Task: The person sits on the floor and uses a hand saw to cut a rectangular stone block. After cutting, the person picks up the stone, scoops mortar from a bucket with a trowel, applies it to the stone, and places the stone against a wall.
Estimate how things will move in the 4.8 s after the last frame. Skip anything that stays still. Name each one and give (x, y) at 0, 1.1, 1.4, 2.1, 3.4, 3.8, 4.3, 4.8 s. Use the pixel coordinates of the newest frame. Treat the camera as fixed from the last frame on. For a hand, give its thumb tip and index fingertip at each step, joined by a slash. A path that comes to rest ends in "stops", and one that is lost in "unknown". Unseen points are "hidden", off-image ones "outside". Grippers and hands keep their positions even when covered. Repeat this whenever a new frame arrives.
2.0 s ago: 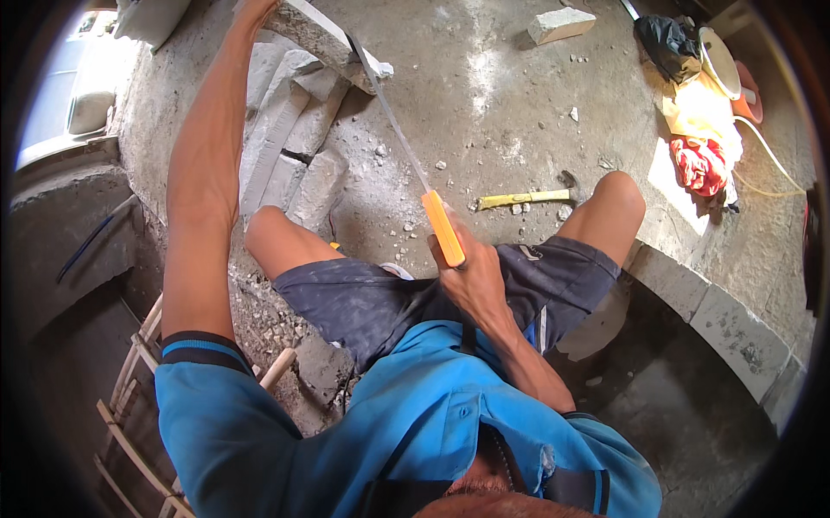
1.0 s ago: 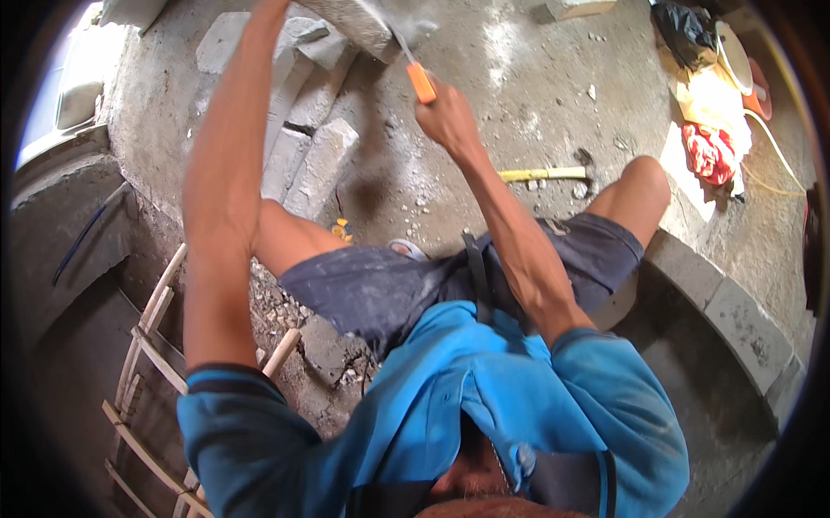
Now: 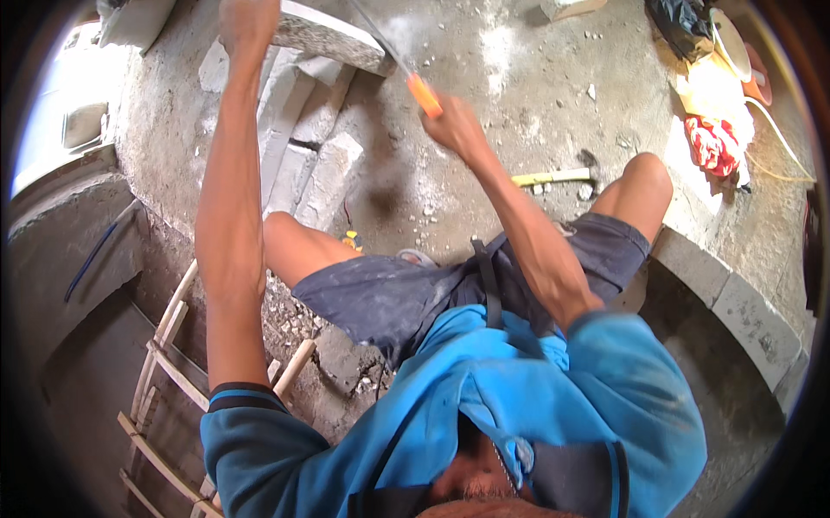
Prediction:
hand saw with orange handle: (402, 67) (406, 74) (453, 92) (463, 89) (369, 142) (343, 114) (356, 122) (358, 118)
long rectangular pale stone block: (327, 38) (312, 85) (334, 135) (294, 124) (271, 147) stops
left hand: outside (263, 88)/(241, 75) (292, 193)/(270, 151) (300, 144)/(273, 118) (289, 80)/(291, 100) (289, 83)/(292, 98) (288, 78)/(290, 96) (286, 75)/(286, 90)
right hand: (430, 118)/(424, 99) (438, 118)/(435, 97) (471, 147)/(475, 131) (484, 151)/(487, 141) (420, 208)/(412, 161) (383, 164)/(380, 134) (403, 167)/(400, 143) (407, 163)/(400, 132)

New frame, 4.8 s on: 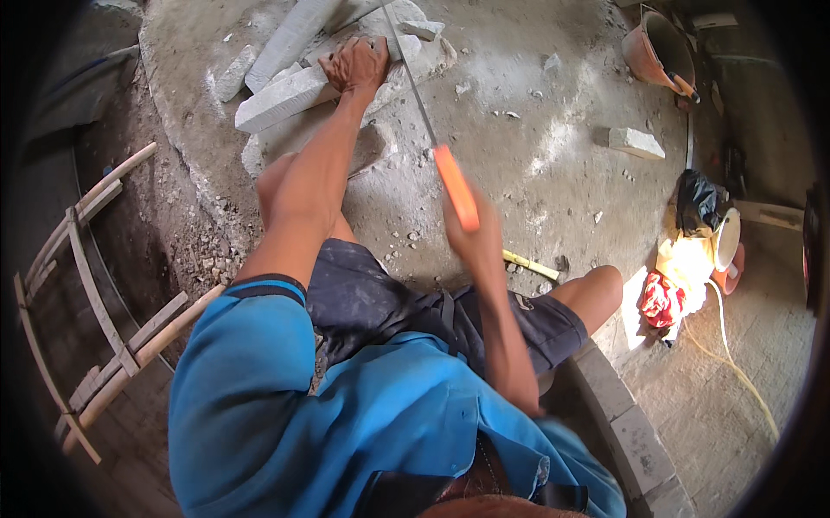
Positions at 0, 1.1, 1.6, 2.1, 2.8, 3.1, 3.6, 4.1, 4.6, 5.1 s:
hand saw with orange handle: (429, 129) (420, 87) (423, 85) (426, 102) (471, 161) (527, 150) (577, 90) stops
long rectangular pale stone block: (309, 88) (312, 80) (309, 78) (307, 78) (302, 82) (331, 69) outside hidden hidden hidden
left hand: (383, 31)/(366, 43) (381, 29)/(364, 43) (382, 21)/(362, 39) (379, 18)/(357, 37) (390, 30)/(362, 28) (339, 88)/(327, 43) outside unknown
right hand: (451, 203)/(460, 172) (439, 161)/(443, 134) (442, 162)/(448, 137) (443, 166)/(448, 143) (476, 242)/(487, 225) (494, 196)/(515, 189) (478, 378)/(566, 287) unknown

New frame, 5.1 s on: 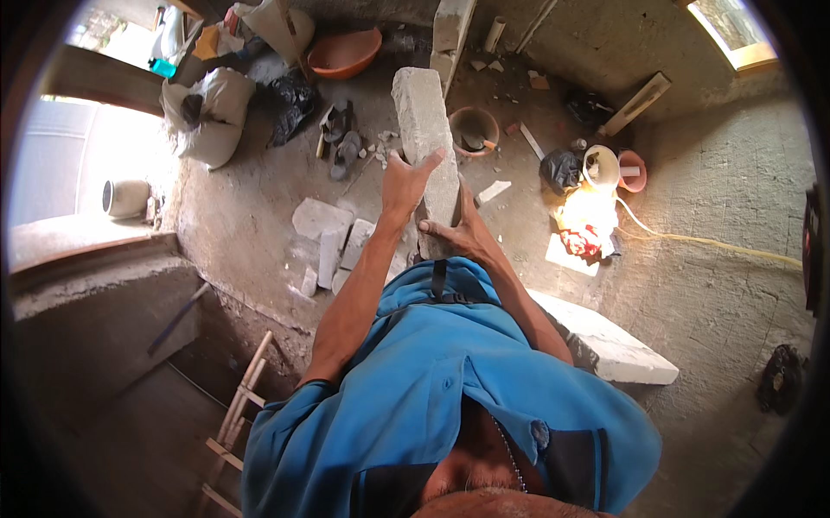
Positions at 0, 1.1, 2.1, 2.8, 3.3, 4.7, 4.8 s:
long rectangular pale stone block: (428, 158) outside outside outside stops
left hand: (440, 153)/(418, 154) outside/(421, 6) (328, 88)/(333, 100) outside outside (482, 119)/(469, 97) (480, 118)/(469, 97)
right hand: (422, 228)/(455, 169) outside outside (522, 67)/(530, 73) (472, 162)/(478, 163) (477, 166)/(478, 169) (476, 168)/(478, 170)

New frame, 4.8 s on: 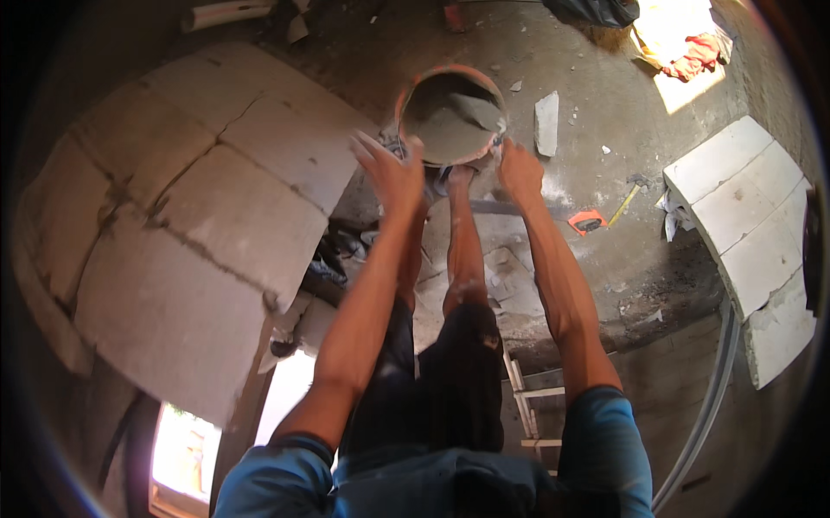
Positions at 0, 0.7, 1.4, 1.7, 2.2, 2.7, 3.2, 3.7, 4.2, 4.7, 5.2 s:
long rectangular pale stone block: (49, 311) (49, 311) (49, 311) (49, 311) (49, 311) (53, 250) (164, 357) (314, 377) (258, 358) (274, 349) (266, 370)
pointed metal trowel: (484, 117) (497, 131) (477, 118) (475, 111) (485, 157) (71, 391) (39, 298) (39, 297) (50, 329) (79, 353) (74, 354)
orange mortar bucket: (451, 115) (475, 118) (473, 99) (466, 80) (452, 85) stops
left hand: (421, 141)/(364, 130) (446, 121)/(444, 88) (447, 104)/(440, 71) (425, 95)/(410, 74) (441, 464)/(460, 433) (35, 231)/(48, 233) (153, 356)/(154, 331) (312, 372)/(294, 358) (270, 352)/(246, 341) (288, 345)/(267, 329) (283, 362)/(265, 345)
right hand: (504, 155)/(508, 146) (516, 156)/(516, 137) (487, 139)/(492, 131) (505, 148)/(502, 154) (524, 229)/(517, 216) (183, 501)/(172, 448) unknown

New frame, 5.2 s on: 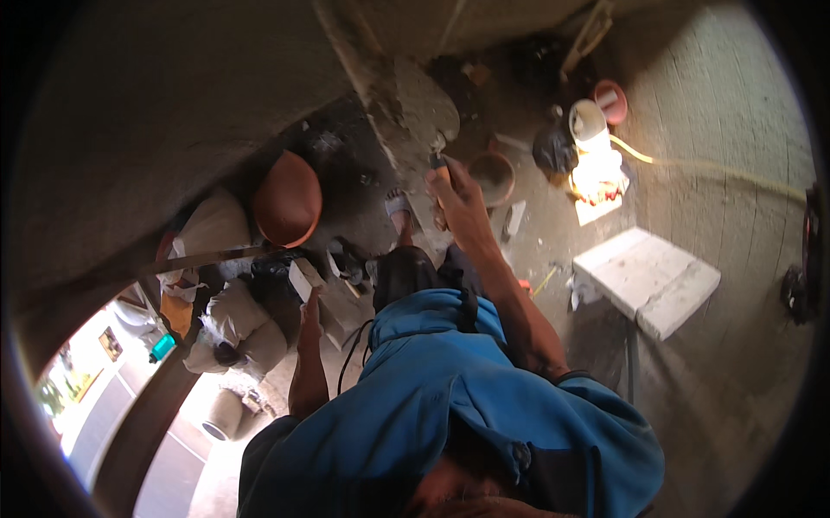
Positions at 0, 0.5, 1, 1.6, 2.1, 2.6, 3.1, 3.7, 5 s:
long rectangular pale stone block: (324, 303) (358, 361) (446, 253) (455, 158) (465, 154) (465, 154) (465, 154) (432, 163) (574, 265)
pointed metal trowel: (428, 114) (499, 188) (492, 189) (500, 174) (498, 181) (518, 177) (483, 190) (488, 185) (677, 168)
left hand: (321, 314)/(317, 289) (367, 341)/(334, 325) (446, 276)/(427, 251) (448, 144)/(430, 136) (456, 153)/(444, 154) (509, 175)/(504, 173) (480, 162)/(478, 165) (438, 144)/(420, 127) (527, 253)/(544, 193)
right hand: (432, 180)/(432, 166) (506, 204)/(508, 207) (501, 202)/(501, 200) (501, 195)/(504, 189) (501, 201)/(505, 195) (518, 189)/(520, 189) (491, 202)/(489, 209) (497, 207)/(495, 214) (687, 235)/(660, 215)

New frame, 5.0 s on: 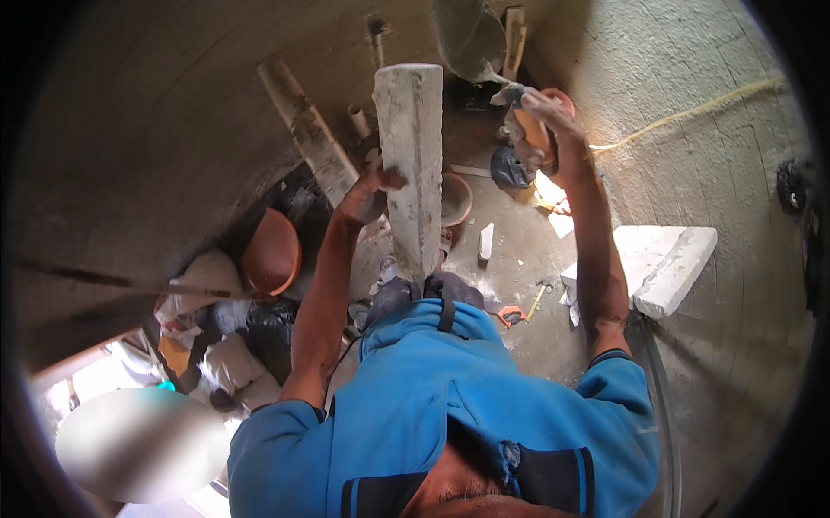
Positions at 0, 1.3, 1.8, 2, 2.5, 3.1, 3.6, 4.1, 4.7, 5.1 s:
long rectangular pale stone block: (411, 162) (293, 170) (257, 177) (257, 146) (278, 116) (282, 115) (282, 113) (290, 115) (273, 120) (279, 119)
pointed metal trowel: (472, 49) (392, 74) (397, 139) (403, 148) (442, 149) (448, 146) (448, 148) (438, 140) (456, 200) (448, 187)
left hand: (398, 187)/(421, 148) (312, 207)/(304, 125) (276, 196)/(254, 156) (272, 139)/(236, 134) (283, 87)/(239, 103) (288, 82)/(239, 100) (286, 84)/(252, 92) (283, 84)/(256, 88) (277, 80)/(257, 88) (288, 77)/(260, 83)
right hand: (531, 100)/(500, 103) (413, 154)/(423, 124) (411, 200)/(414, 179) (416, 203)/(417, 187) (462, 189)/(461, 176) (468, 187)/(467, 178) (466, 190)/(467, 179) (454, 181)/(455, 173) (457, 210)/(458, 220) (453, 200)/(456, 206)

